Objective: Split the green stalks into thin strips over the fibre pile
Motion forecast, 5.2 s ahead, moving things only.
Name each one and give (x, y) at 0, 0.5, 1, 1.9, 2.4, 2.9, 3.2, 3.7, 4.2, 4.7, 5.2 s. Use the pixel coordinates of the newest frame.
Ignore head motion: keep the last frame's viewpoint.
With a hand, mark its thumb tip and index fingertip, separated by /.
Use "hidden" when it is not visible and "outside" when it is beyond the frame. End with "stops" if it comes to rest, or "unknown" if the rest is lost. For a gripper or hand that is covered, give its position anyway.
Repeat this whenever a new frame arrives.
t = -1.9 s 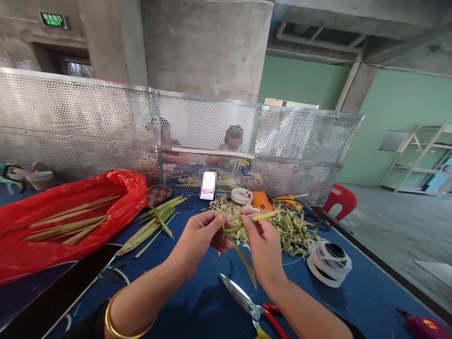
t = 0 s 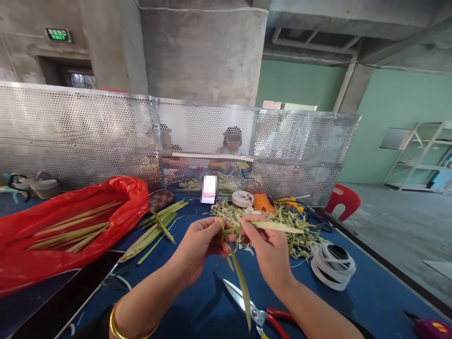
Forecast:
folded pale green leaf strip: (231, 232) (226, 234) (220, 233) (232, 230) (231, 230) (230, 227) (231, 230) (234, 241) (236, 235) stops
left hand: (227, 219)/(230, 229) (224, 216)/(227, 226) (225, 219)/(226, 228) (236, 225)/(235, 239) (236, 227)/(233, 240) (231, 227)/(232, 234) (231, 233)/(231, 241) (235, 238)/(235, 244) (239, 244)/(237, 250) (236, 241)/(236, 247) (238, 240)/(235, 247)
right hand: (243, 226)/(238, 227) (230, 230)/(248, 214) (229, 255)/(220, 242) (235, 229)/(239, 233) (233, 229)/(235, 236) (234, 228)/(236, 220) (234, 237)/(232, 243) (235, 238)/(232, 244) (247, 220)/(245, 230) (242, 224)/(243, 237) (244, 228)/(246, 239)

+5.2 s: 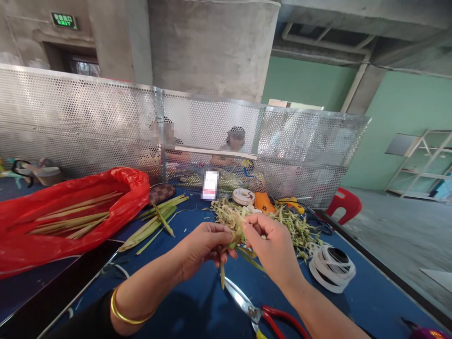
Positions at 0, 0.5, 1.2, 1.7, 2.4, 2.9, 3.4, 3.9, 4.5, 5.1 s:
folded pale green leaf strip: (237, 234) (235, 231) (237, 234) (241, 232) (235, 231) (234, 234) (236, 236) (246, 257) (251, 263) (253, 264)
left hand: (239, 237)/(235, 244) (235, 236)/(232, 240) (236, 232)/(235, 239) (240, 238)/(238, 241) (241, 241)/(241, 241) (242, 244)/(240, 237) (245, 250)/(245, 246) (248, 276)/(251, 276) (250, 291)/(253, 288) (262, 275)/(254, 284)
right hand: (245, 225)/(247, 236) (244, 226)/(247, 240) (254, 237)/(259, 246) (256, 236)/(260, 243) (245, 229)/(246, 241) (243, 229)/(242, 237) (236, 235)/(237, 230) (237, 233)/(238, 237) (254, 211)/(257, 217) (250, 216)/(251, 222)

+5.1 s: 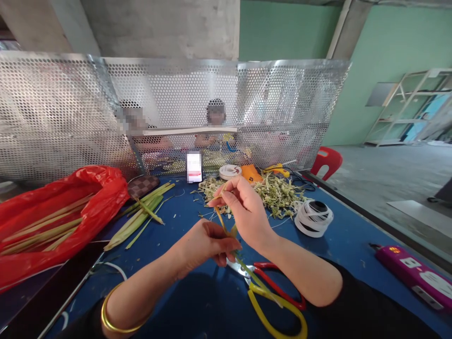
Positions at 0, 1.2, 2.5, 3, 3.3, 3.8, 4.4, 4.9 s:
folded pale green leaf strip: (232, 235) (220, 212) (202, 199) (206, 203) (212, 204) (219, 206) (217, 214) (209, 219)
left hand: (243, 243)/(238, 252) (222, 211)/(228, 218) (200, 194)/(206, 201) (207, 197)/(208, 210) (210, 198)/(211, 216) (221, 208)/(223, 219) (220, 216)/(222, 223) (227, 226)/(222, 241)
right hand: (224, 191)/(225, 197) (226, 191)/(228, 196) (217, 203)/(218, 207) (217, 210)/(216, 221) (217, 197)/(222, 209) (219, 196)/(222, 204) (218, 199)/(220, 207) (212, 212)/(215, 211)

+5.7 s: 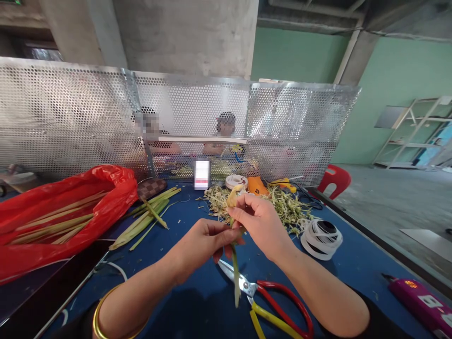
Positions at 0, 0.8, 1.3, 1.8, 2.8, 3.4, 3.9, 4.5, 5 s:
folded pale green leaf strip: (233, 227) (228, 228) (228, 222) (224, 220) (210, 213) (221, 214) (224, 219) (225, 226) (228, 225)
left hand: (243, 234)/(244, 247) (238, 227)/(241, 245) (231, 217)/(233, 229) (226, 215)/(224, 227) (220, 214)/(219, 210) (226, 221)/(228, 215) (230, 224)/(228, 230) (239, 238)/(234, 250) (241, 242)/(237, 255)
right hand: (228, 209)/(233, 217) (227, 210)/(225, 215) (235, 209)/(234, 217) (226, 227)/(232, 231) (217, 231)/(218, 244) (231, 203)/(234, 216) (226, 211)/(234, 223) (224, 216)/(229, 222) (225, 212)/(228, 224)

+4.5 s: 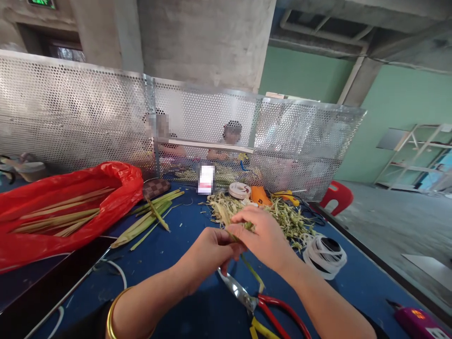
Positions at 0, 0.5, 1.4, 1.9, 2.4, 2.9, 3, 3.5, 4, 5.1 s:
folded pale green leaf strip: (232, 233) (235, 232) (229, 219) (230, 221) (232, 226) (233, 227) (234, 225) (232, 227) (230, 233) (231, 224)
left hand: (245, 246)/(240, 259) (247, 251)/(243, 264) (231, 217)/(226, 231) (231, 219)/(231, 228) (240, 228)/(237, 238) (237, 227)/(239, 232) (235, 222)/(240, 232) (233, 235)/(238, 232) (245, 240)/(243, 250) (230, 220)/(226, 230)
right hand: (232, 222)/(236, 229) (233, 219)/(235, 231) (242, 221)/(239, 232) (242, 220)/(240, 231) (231, 219)/(238, 229) (236, 215)/(242, 228) (236, 214)/(241, 227) (234, 218)/(238, 230) (234, 221)/(233, 224) (238, 231)/(240, 241)

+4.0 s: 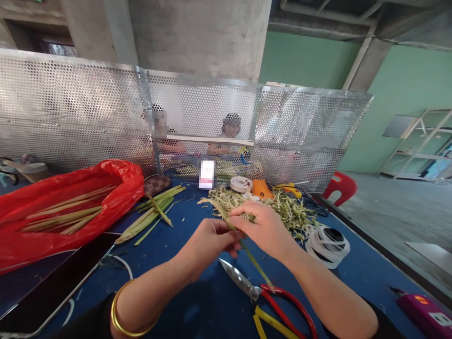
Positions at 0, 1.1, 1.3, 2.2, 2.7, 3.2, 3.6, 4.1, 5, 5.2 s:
folded pale green leaf strip: (231, 227) (231, 218) (231, 216) (232, 214) (229, 218) (229, 217) (232, 217) (234, 217) (226, 212) (227, 212)
left hand: (246, 233)/(243, 243) (230, 214)/(227, 224) (229, 212)/(231, 223) (229, 211)/(234, 220) (232, 217)/(233, 219) (233, 222)/(233, 221) (236, 224)/(238, 225) (235, 220)/(238, 223) (224, 211)/(227, 213) (227, 214)/(229, 214)
right hand: (234, 215)/(233, 218) (239, 224)/(241, 234) (240, 220)/(241, 230) (248, 220)/(247, 230) (246, 221)/(245, 229) (238, 218)/(235, 225) (233, 214)/(237, 224) (235, 210)/(235, 220) (234, 213)/(234, 219) (222, 224)/(228, 236)

